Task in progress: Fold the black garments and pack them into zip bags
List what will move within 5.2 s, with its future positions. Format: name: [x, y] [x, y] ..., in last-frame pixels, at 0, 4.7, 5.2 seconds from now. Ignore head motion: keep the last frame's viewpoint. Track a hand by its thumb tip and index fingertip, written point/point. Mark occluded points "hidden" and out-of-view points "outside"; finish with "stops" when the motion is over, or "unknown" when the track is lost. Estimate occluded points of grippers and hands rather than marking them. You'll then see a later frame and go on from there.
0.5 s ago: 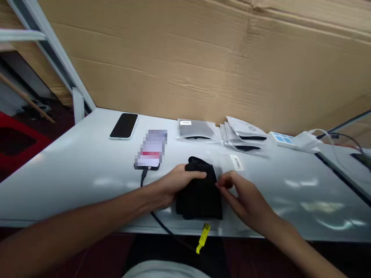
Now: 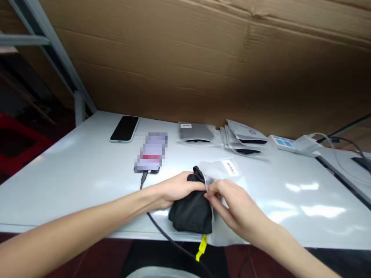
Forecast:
black garment: [191, 208] [237, 180] outside
frosted zip bag with barcode label: [223, 178] [255, 191] [313, 3]
left hand: [209, 190]/[210, 190] [238, 228]/[248, 193] [314, 63]/[258, 119]
right hand: [211, 195]/[211, 202] [297, 226]/[309, 241] unknown

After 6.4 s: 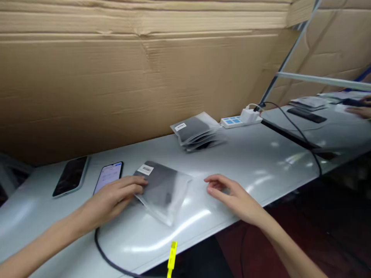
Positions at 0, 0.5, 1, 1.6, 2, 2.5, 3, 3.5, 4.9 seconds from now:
black garment: [159, 188] [156, 209] [163, 203] [155, 207] [149, 211] [157, 205] [176, 193] [176, 194] [180, 200]
frosted zip bag with barcode label: [163, 192] [155, 221] [160, 213] [243, 176] [222, 176] stops
left hand: [137, 191]/[147, 194] [134, 196]/[123, 202] [163, 194]/[167, 188] unknown
right hand: [211, 187]/[207, 185] [175, 195]/[176, 196] [189, 209]/[183, 198] [263, 174]/[263, 173] [150, 237]/[151, 208] [202, 193]/[205, 187] [235, 172]/[238, 161] [197, 186]/[197, 171] unknown

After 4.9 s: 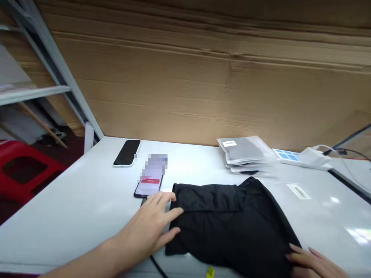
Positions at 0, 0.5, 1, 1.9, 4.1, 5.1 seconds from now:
black garment: [235, 224] [228, 209] [221, 221] [220, 215] hidden [220, 214]
left hand: [174, 223]/[183, 212] [180, 198]/[181, 203] [174, 241]/[175, 242] [206, 239]/[209, 204] unknown

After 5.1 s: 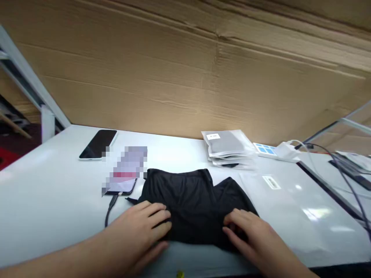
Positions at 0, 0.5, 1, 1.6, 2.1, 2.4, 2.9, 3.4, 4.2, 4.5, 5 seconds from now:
black garment: [196, 208] [190, 211] [203, 220] [212, 211] [199, 212] [200, 212] [210, 210] [187, 203] [189, 203] [192, 201] [180, 205]
left hand: [169, 234]/[174, 228] [159, 174]/[159, 177] [165, 216]/[174, 209] [217, 237]/[222, 209] unknown
right hand: [228, 221]/[226, 226] [211, 180]/[206, 178] [262, 210]/[253, 200] [264, 208]/[261, 191] [241, 237]/[229, 217] [232, 235]/[224, 227] [240, 216]/[243, 198] [203, 215]/[195, 194] [194, 233]/[189, 198] [210, 213]/[202, 192] [200, 217]/[199, 196]

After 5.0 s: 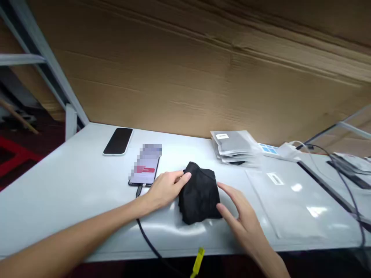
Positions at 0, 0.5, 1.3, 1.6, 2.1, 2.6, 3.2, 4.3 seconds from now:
black garment: [199, 195] [195, 197] [198, 194] [192, 195] [188, 199] [190, 196] [189, 208] [188, 213]
left hand: [189, 175]/[182, 188] [189, 189]/[185, 181] [194, 184]/[195, 174] [198, 192]/[200, 181] [199, 193]/[196, 185] [195, 187]/[189, 179] [196, 191]/[199, 189] [192, 189]/[196, 186]
right hand: [218, 204]/[215, 187] [209, 190]/[209, 178] [206, 188]/[197, 180] [205, 188]/[210, 160] [198, 177]/[192, 178] [198, 171]/[195, 161] [266, 194]/[265, 193] unknown

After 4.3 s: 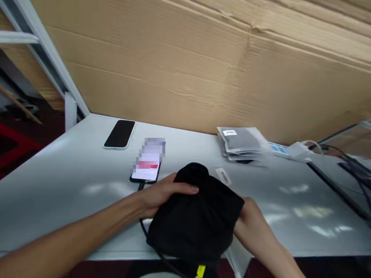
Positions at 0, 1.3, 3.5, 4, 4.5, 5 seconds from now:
black garment: [196, 216] [172, 230] hidden [180, 200] [177, 204] [166, 224]
frosted zip bag with barcode label: hidden [218, 190] [215, 174] [217, 177] [212, 181] [209, 197]
left hand: [200, 191]/[204, 186] [205, 198]/[214, 199] unknown

